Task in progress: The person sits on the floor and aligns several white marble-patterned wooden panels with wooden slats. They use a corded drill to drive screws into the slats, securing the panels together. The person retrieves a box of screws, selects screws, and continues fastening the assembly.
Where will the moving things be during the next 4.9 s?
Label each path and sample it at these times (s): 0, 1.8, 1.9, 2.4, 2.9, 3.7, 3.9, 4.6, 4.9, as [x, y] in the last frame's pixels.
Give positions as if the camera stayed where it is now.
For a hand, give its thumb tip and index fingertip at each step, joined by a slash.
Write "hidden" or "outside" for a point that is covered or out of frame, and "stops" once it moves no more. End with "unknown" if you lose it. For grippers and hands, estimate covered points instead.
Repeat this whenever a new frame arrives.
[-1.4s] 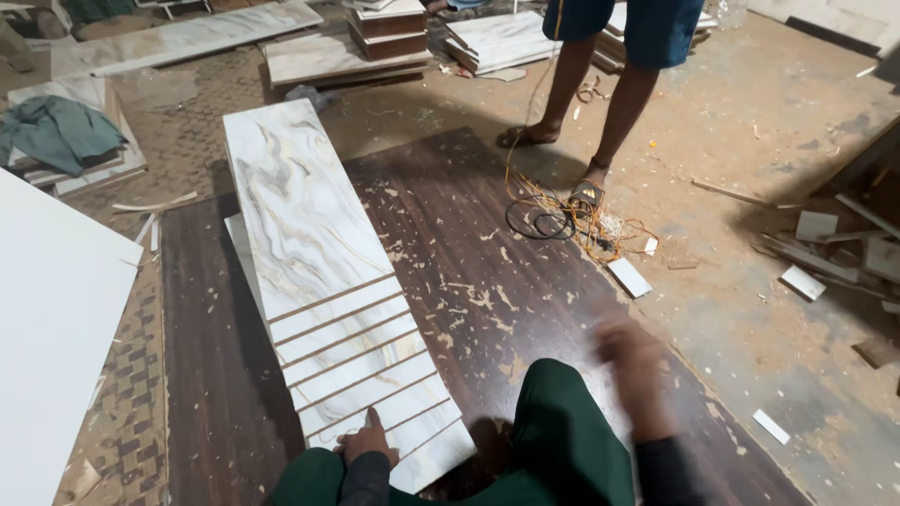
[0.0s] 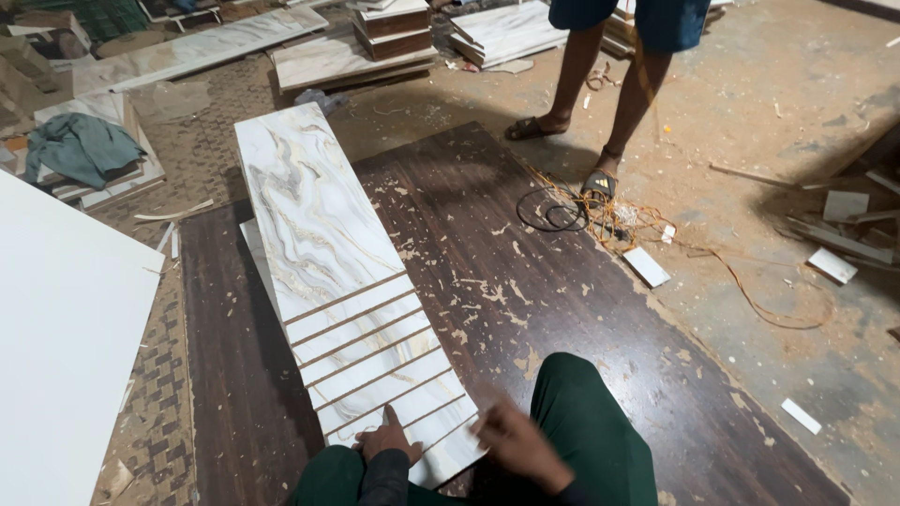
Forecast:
blue corded drill: hidden hidden hidden [525, 248] [531, 290] [522, 277] [526, 318] [546, 357] [573, 310]
left hand: [420, 446]/[383, 406] [413, 451]/[368, 405] [413, 451]/[368, 402] [422, 463]/[380, 414] [416, 452]/[379, 405] [411, 406]/[374, 368] [406, 405]/[370, 370] [418, 419]/[373, 389] [415, 424]/[375, 408]

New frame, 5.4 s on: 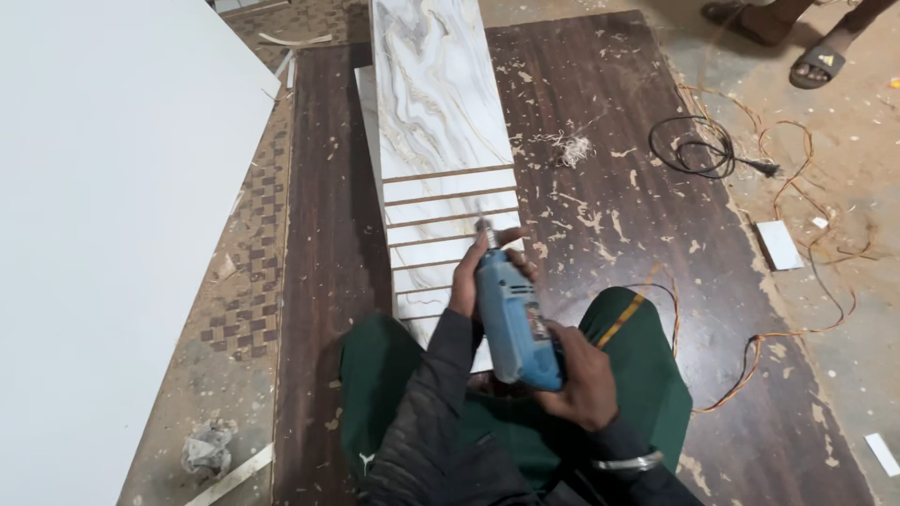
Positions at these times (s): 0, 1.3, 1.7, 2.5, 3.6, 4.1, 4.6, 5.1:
blue corded drill: [513, 320] [480, 372] [480, 369] [483, 369] [483, 366] [483, 369] [488, 372] [490, 377]
left hand: [479, 234]/[522, 233] [452, 301]/[465, 307] [451, 297]/[464, 303] [453, 298]/[466, 304] [454, 295]/[467, 303] [457, 298]/[469, 305] [458, 301]/[470, 308] [460, 305]/[473, 311]
right hand: [532, 376]/[547, 323] [507, 418]/[519, 390] [503, 414]/[518, 387] [506, 414]/[521, 385] [504, 409]/[525, 381] [507, 414]/[527, 385] [510, 418]/[529, 390] [513, 426]/[531, 396]

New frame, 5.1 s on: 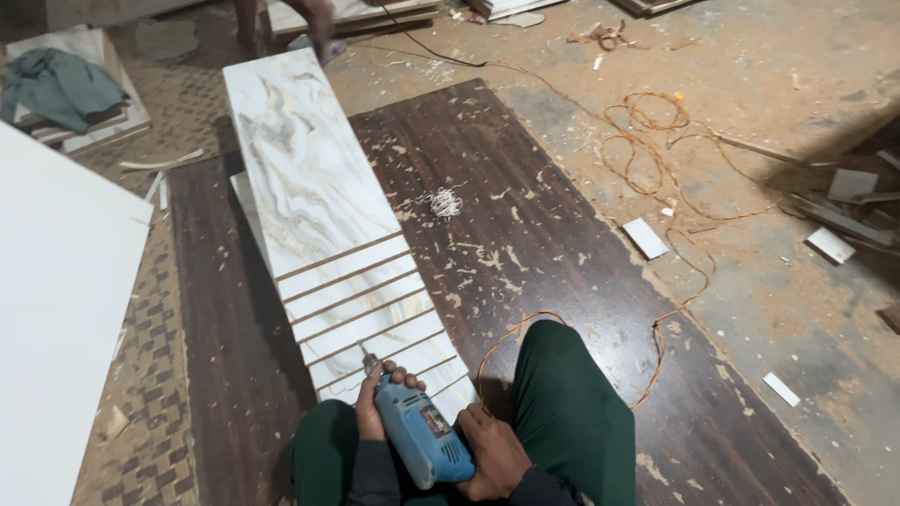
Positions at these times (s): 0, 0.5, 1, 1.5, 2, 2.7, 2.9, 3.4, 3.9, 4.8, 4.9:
right hand: [455, 474]/[464, 436] [452, 467]/[463, 432] [450, 467]/[459, 429] [452, 468]/[461, 430] [452, 466]/[460, 429] [451, 467]/[460, 428] [450, 468]/[459, 429] [431, 326]/[446, 231] [586, 324]/[614, 288] [444, 467]/[452, 437] [445, 465]/[453, 436]

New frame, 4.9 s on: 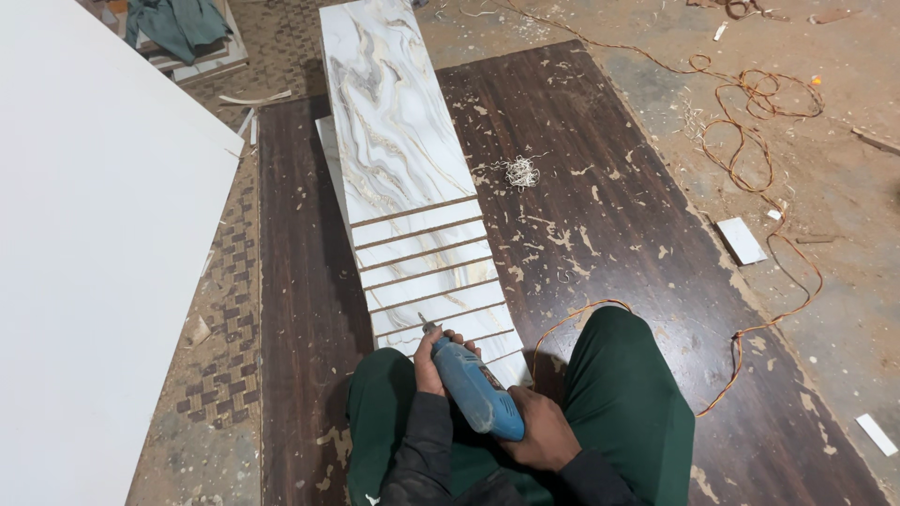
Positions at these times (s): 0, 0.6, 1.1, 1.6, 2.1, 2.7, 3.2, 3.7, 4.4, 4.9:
right hand: [498, 437]/[510, 411] [492, 435]/[509, 412] [487, 432]/[503, 409] [486, 431]/[504, 407] [492, 429]/[505, 398] [491, 434]/[501, 395] [494, 432]/[505, 399] stops

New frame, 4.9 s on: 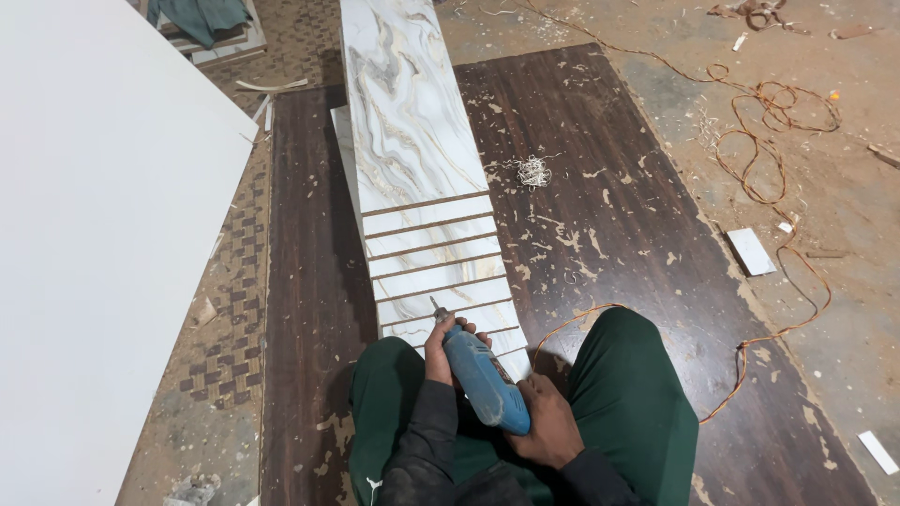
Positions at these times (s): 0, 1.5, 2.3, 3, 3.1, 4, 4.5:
blue corded drill: [484, 381] [484, 383] [485, 386] [485, 388] [486, 389] [470, 367] [436, 379]
left hand: [449, 318]/[460, 325] [449, 317]/[461, 323] [448, 317]/[461, 325] [450, 318]/[462, 326] [450, 318]/[462, 326] [456, 327]/[445, 323] [422, 342]/[404, 341]
right hand: [507, 424]/[517, 394] [508, 433]/[515, 391] [504, 431]/[512, 382] [507, 433]/[514, 387] [506, 433]/[515, 385] [500, 396]/[495, 358] [472, 387]/[448, 352]

